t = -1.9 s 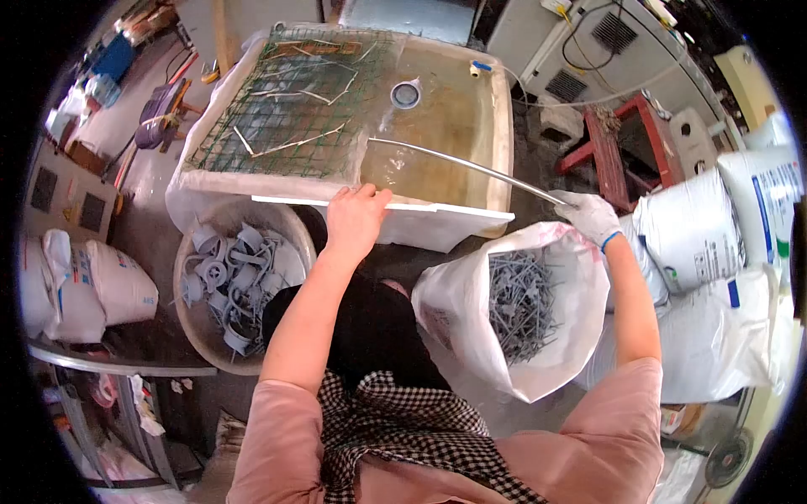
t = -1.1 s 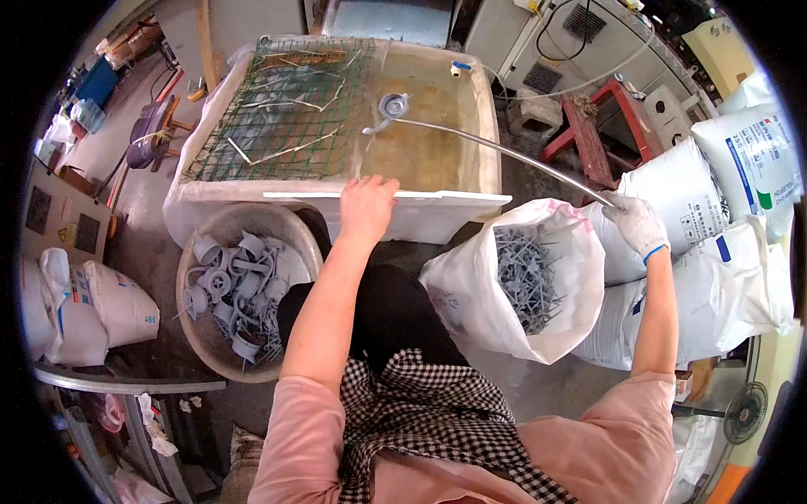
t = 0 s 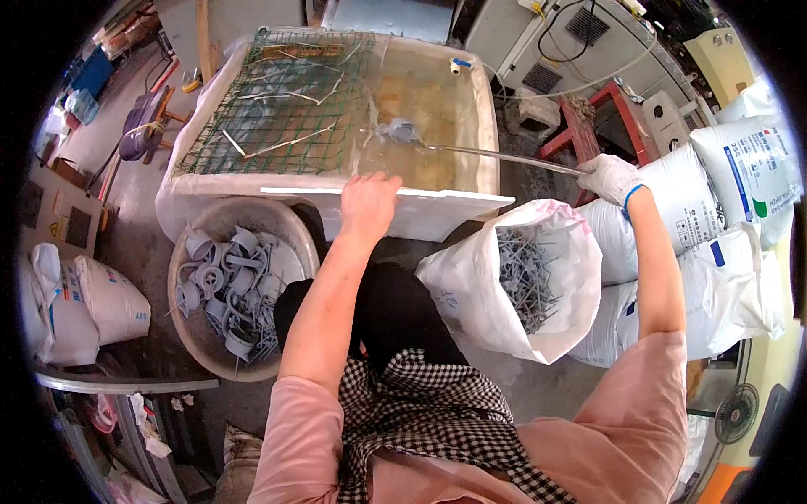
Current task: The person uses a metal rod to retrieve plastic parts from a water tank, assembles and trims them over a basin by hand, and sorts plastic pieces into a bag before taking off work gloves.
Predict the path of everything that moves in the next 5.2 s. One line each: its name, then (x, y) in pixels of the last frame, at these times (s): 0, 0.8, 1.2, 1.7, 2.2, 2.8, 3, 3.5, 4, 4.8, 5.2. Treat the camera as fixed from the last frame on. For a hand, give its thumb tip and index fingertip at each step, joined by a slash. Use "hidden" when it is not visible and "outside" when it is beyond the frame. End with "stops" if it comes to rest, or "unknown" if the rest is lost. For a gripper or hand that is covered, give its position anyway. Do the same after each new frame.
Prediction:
long metal rod: (502, 156) (512, 185) (515, 181) (498, 184) (501, 188) (506, 181) (509, 180) (508, 165) (521, 158) (496, 152) (520, 127)
white foam board: (403, 209) (403, 211) (426, 217) (414, 228) stops
gray plastic jug top with handle: (398, 130) (422, 135) (437, 122) (399, 129) (398, 128) (401, 114) (406, 113) (380, 124) (380, 124) (378, 129) (391, 127)
left hand: (397, 199)/(390, 191) (399, 206)/(395, 195) (427, 208)/(398, 205) (388, 153)/(376, 136) (378, 161)/(372, 156) (392, 157)/(390, 151) (396, 156)/(394, 148) (389, 150)/(372, 142) (345, 162)/(338, 154) (367, 132)/(373, 129) (371, 117)/(379, 122)
right hand: (583, 183)/(583, 177) (586, 224)/(584, 214) (588, 215)/(583, 204) (590, 218)/(587, 205) (581, 228)/(579, 209) (596, 240)/(595, 221) (596, 241)/(595, 222) (600, 234)/(600, 221) (617, 220)/(614, 206) (592, 212)/(590, 194) (597, 216)/(600, 203)

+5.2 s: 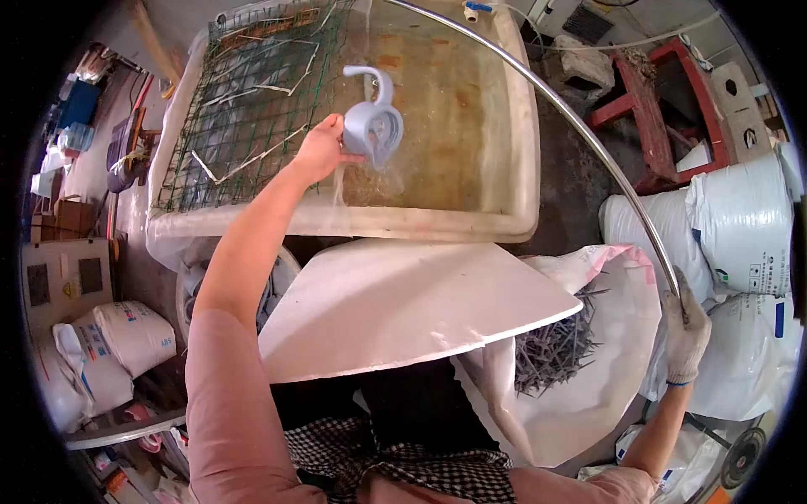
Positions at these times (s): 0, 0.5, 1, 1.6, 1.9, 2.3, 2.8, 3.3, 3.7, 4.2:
long metal rod: (574, 120) (545, 122) (535, 135) (511, 91) (440, 39) (407, 42) (427, 44) (358, 44) (379, 33) (415, 24)
gray plastic jug top with handle: (372, 127) (378, 116) (384, 108) (382, 115) (383, 125) (387, 155) (390, 159) (411, 149) (420, 141) (426, 140)
left hand: (341, 117)/(354, 121) (337, 110)/(353, 111) (338, 102)/(358, 105) (349, 118)/(366, 110) (345, 128)/(371, 128) (360, 164)/(384, 162) (349, 188)/(378, 140) (384, 172)/(366, 103) (429, 188)/(393, 101) (417, 185)/(393, 91)
right hand: (671, 295)/(680, 270) (658, 298)/(667, 272) (648, 295)/(659, 271) (602, 232)/(598, 189) (529, 155)/(537, 125) (420, 136)/(455, 109) (407, 155)/(466, 100) (445, 169)/(450, 141) (448, 160)/(441, 139) (462, 160)/(460, 150)

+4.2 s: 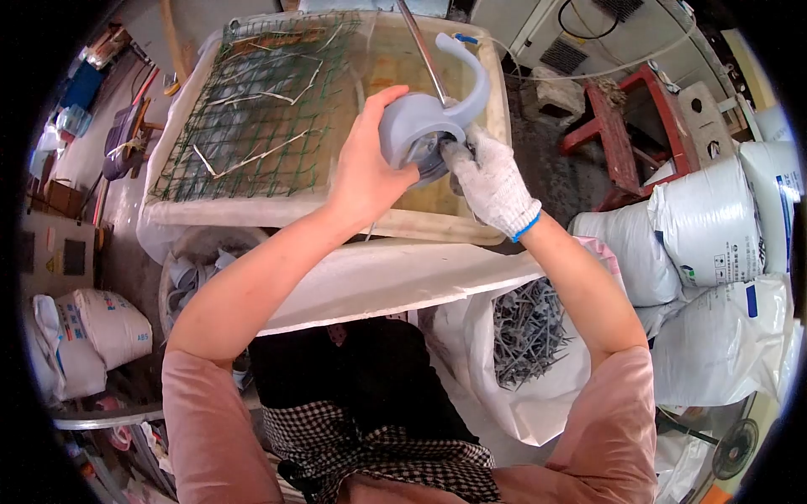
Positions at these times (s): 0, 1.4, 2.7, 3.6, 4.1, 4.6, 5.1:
long metal rod: (422, 48) (394, 34) (378, 51) (528, 131) (560, 127) (547, 134) (570, 186)
gray plastic jug top with handle: (424, 131) (402, 145) (396, 151) (391, 129) (399, 136) (401, 132) (409, 159)
left hand: (414, 164)/(405, 92) (375, 122)/(392, 108) (370, 123)/(401, 130) (393, 156)/(381, 123) (385, 180)/(389, 170) (410, 166)/(383, 152) (359, 122)/(342, 109)
right hand: (449, 149)/(446, 144) (435, 140)/(437, 131) (447, 163)/(436, 126) (606, 242)/(602, 206) (617, 260)/(621, 229) (608, 268)/(613, 238) (653, 317)/(654, 290)

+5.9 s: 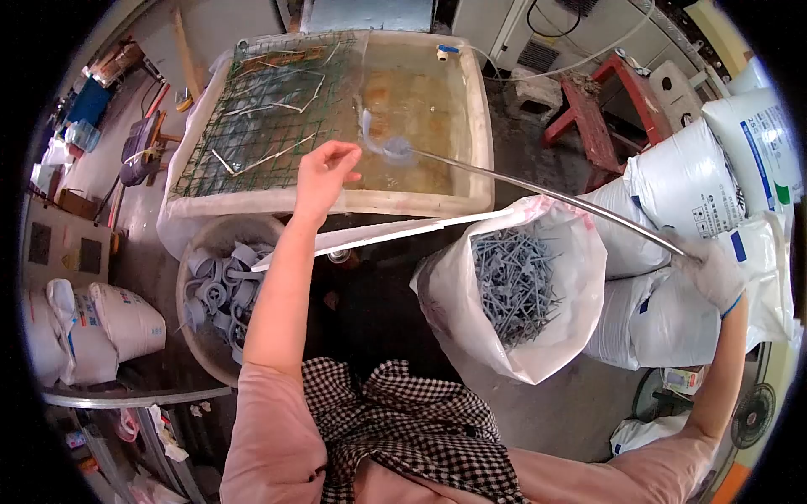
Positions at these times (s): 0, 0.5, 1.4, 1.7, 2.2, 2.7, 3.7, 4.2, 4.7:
long metal rod: (555, 195) (505, 192) (408, 162) (385, 161) (428, 174) (413, 167) (478, 152) (386, 109) (344, 122)
gray plastic jug top with handle: (393, 150) (360, 149) hidden hidden hidden hidden hidden hidden hidden
left hand: (357, 151)/(360, 151) (320, 156)/(324, 153) (337, 162)/(339, 162) (333, 161)/(335, 162) (333, 172)/(334, 172) (331, 171)/(332, 172) (260, 197)/(257, 196) (213, 375)/(214, 377) (202, 386)/(199, 388)
right hand: (683, 261)/(674, 235) (603, 235)/(592, 213) (456, 157)/(447, 148) (409, 150)/(400, 143) (505, 174)/(492, 163) (463, 168)/(455, 160) (631, 213)/(620, 192) (550, 161)/(538, 143) (303, 137)/(297, 121)

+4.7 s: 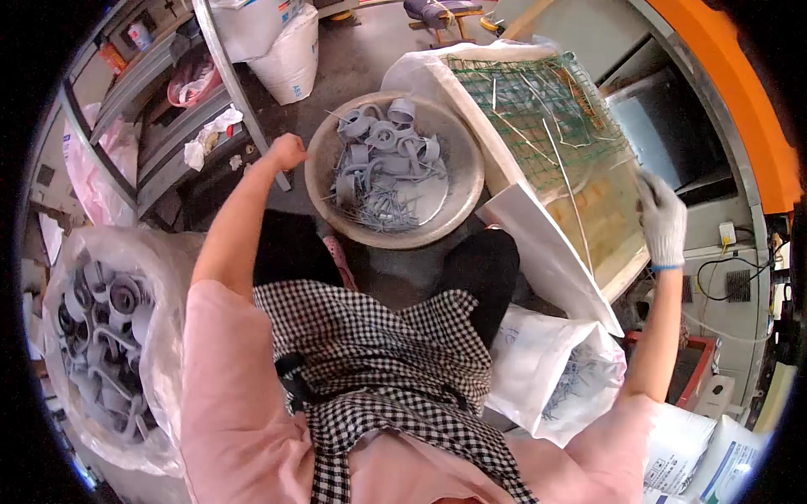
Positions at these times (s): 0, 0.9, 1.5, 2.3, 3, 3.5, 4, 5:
gray plastic jug top with handle: hidden (387, 118) (380, 108) (388, 133) (364, 116) (332, 105) (312, 107) (314, 96)
gray plastic jug top with handle: hidden hidden hidden hidden hidden (380, 165) (382, 151) (356, 81)
left hand: (308, 158)/(300, 155) (373, 132)/(364, 125) (352, 101)/(374, 75) (364, 111)/(349, 119) (350, 112)/(343, 130) (318, 95)/(322, 102) (329, 99)/(333, 106) (316, 77)/(323, 97)
right hand: (639, 189)/(639, 177) (385, 130)/(412, 115) (394, 125)/(392, 98) (400, 129)/(400, 122) (393, 158)/(395, 161) (393, 167)/(394, 164) (395, 156)/(398, 146) (374, 180)/(383, 179)

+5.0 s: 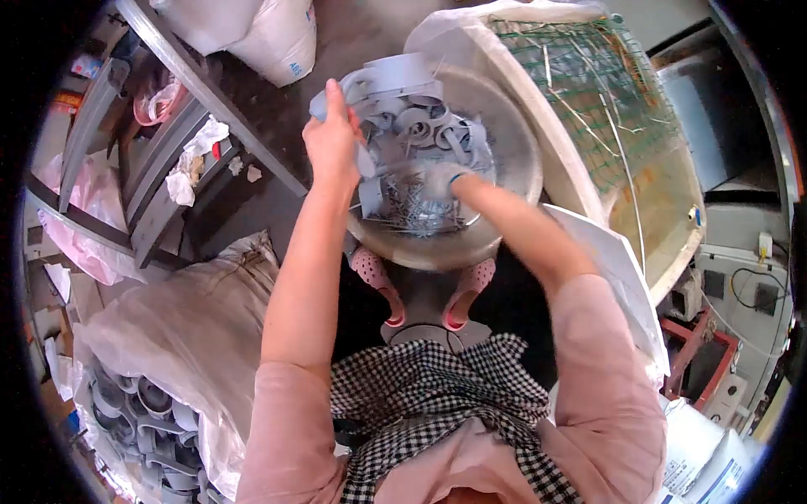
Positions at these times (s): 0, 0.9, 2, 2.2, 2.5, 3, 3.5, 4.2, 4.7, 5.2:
gray plastic jug top with handle: (333, 108) (333, 99) (378, 73) (347, 81) (116, 224) hidden hidden hidden hidden hidden
gray plastic jug top with handle: (401, 81) (402, 79) (450, 93) (420, 83) (165, 132) hidden hidden hidden hidden hidden
gray plastic jug top with handle: hidden (489, 123) (471, 150) (467, 132) (272, 105) hidden hidden hidden hidden hidden
gray plastic jug top with handle: hidden hidden hidden hidden hidden hidden (406, 125) (433, 90) (440, 106) (406, 96)
left hand: (332, 80)/(349, 109) (397, 100)/(383, 102) (427, 158)/(417, 110) (419, 143)/(398, 102) (210, 199)/(177, 185) (86, 356)/(72, 398) (352, 121)/(298, 96) (417, 142)/(403, 135) (434, 160)/(421, 159) (394, 130)/(383, 139)
right hand: (422, 192)/(430, 186) (508, 91)/(491, 94) (475, 131)/(475, 126) (489, 124)/(486, 96) (494, 115)/(492, 114) (442, 149)/(442, 139) (414, 119)/(412, 109) (437, 85)/(431, 77) (438, 99)/(438, 94) (469, 137)/(468, 125)

